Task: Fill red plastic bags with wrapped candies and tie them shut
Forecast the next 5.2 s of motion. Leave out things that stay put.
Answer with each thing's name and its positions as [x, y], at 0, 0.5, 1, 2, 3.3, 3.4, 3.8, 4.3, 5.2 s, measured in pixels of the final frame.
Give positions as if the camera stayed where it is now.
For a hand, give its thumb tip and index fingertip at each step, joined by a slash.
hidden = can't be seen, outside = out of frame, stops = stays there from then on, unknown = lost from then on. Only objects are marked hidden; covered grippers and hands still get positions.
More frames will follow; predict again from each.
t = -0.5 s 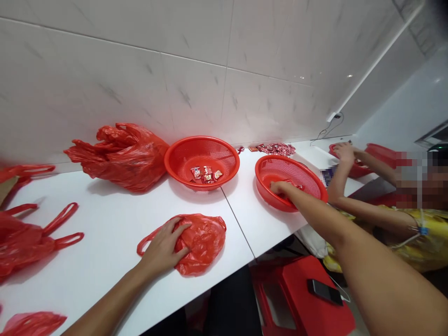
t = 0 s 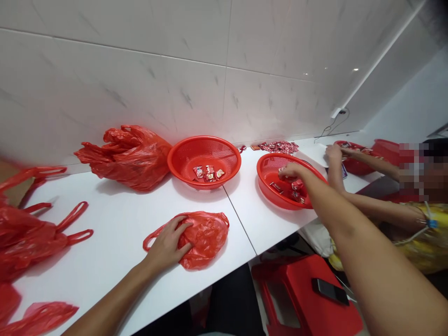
red plastic bag: [200, 239] [201, 247] [198, 248] [192, 239] [172, 259] [175, 256] [182, 248] [175, 266] [179, 259]
left hand: [188, 243]/[192, 225] [185, 249]/[189, 226] [189, 254]/[193, 220] [133, 241]/[134, 228] [165, 223]/[169, 213] [167, 230]/[165, 228] [180, 232]/[186, 213] [184, 233]/[188, 230] [178, 271]/[182, 252]

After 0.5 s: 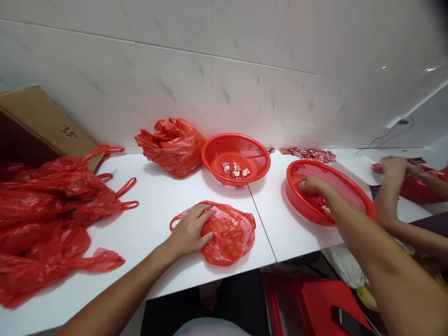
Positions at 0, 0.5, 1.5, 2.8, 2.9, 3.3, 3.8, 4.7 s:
red plastic bag: [225, 233] [222, 234] [219, 224] [210, 236] [212, 234] [217, 229] [209, 243] [210, 238]
left hand: [211, 231]/[216, 212] [213, 237]/[219, 207] [176, 213]/[175, 202] [209, 203]/[211, 195] [208, 209]/[205, 208] [217, 214]/[221, 199] [220, 216]/[222, 214] [211, 248]/[214, 232]

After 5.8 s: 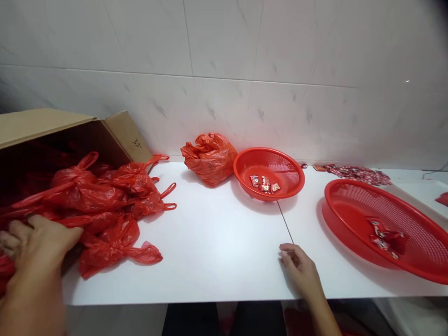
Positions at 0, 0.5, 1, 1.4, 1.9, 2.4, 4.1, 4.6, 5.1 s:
red plastic bag: hidden hidden hidden [193, 150] [190, 147] [215, 172] [248, 251] [252, 250] [251, 255]
large red colander: [385, 229] [385, 229] [385, 229] [385, 229] [385, 229] [385, 229] hidden [358, 222] [363, 225]
small heap of wrapped candies: [386, 238] [386, 238] [386, 238] [386, 238] [386, 238] [386, 238] [386, 238] [357, 236] [355, 238]
right hand: [282, 253]/[280, 250] [281, 253]/[280, 252] [280, 250]/[278, 252] [284, 248]/[280, 251] [283, 248]/[280, 253] [274, 246]/[275, 239] unknown

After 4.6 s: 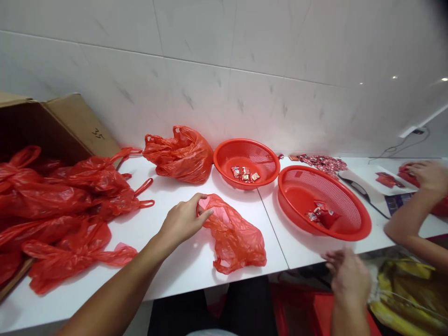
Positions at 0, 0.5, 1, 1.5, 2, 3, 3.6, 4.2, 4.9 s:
red plastic bag: [234, 238] [234, 243] [224, 228] [221, 229] [211, 246] [193, 250] [211, 232] [229, 218] [237, 219]
large red colander: [323, 203] [326, 204] [337, 204] [276, 162] [226, 161] [233, 163] [244, 164] [259, 146] [282, 139]
small heap of wrapped candies: [322, 214] [320, 216] [326, 216] [276, 187] [238, 183] [238, 187] [247, 189] [242, 189] [235, 214]
left hand: [211, 210]/[207, 200] [212, 216]/[210, 195] [201, 211]/[197, 216] [208, 222]/[203, 230] [208, 229]/[209, 234] [177, 208]/[176, 207] [178, 240]/[191, 220] [207, 204]/[210, 195] [215, 204]/[223, 190]
right hand: [345, 241]/[340, 250] [338, 237]/[331, 232] [360, 252]/[344, 244] [304, 211]/[291, 202] [253, 203]/[249, 201] [257, 200]/[266, 209] [264, 201]/[273, 211] [277, 199]/[278, 197] [290, 195]/[289, 190]

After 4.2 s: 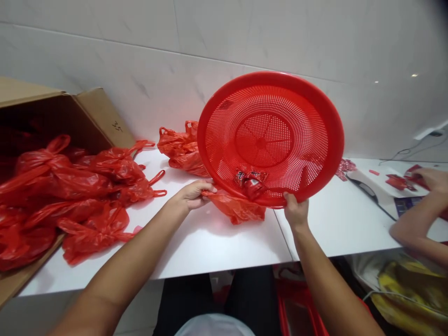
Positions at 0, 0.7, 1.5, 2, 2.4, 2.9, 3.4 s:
red plastic bag: [238, 207] [246, 208] [244, 208] [243, 208] [252, 205] [247, 214] [252, 221]
large red colander: [270, 140] [293, 134] [334, 176] [363, 206] stops
small heap of wrapped candies: [251, 181] [243, 204] [242, 203] [241, 202] hidden hidden hidden
left hand: [217, 193]/[220, 185] [225, 193]/[233, 182] [225, 189]/[219, 178] [227, 188]/[224, 178] [232, 163]/[230, 150] [246, 189]/[249, 173] [251, 209]/[255, 189]
right hand: [285, 192]/[285, 191] [297, 189]/[296, 184] unknown

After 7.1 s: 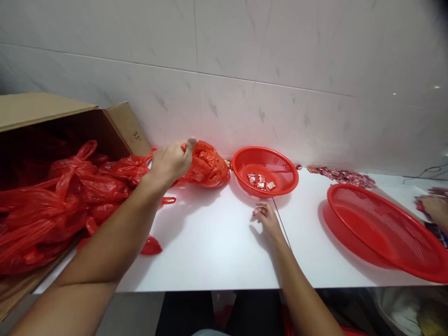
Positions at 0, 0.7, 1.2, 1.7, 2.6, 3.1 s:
red plastic bag: [183, 154] [138, 138] [206, 224] [244, 211] [254, 225] [244, 225]
red bag stuffed with plastic bags: [206, 165] [203, 167] [196, 159] stops
right hand: [255, 211]/[256, 206] [208, 179]/[213, 176] [217, 217]/[211, 201] [305, 204]/[297, 211] [310, 207]/[303, 230] [300, 261]/[296, 245]

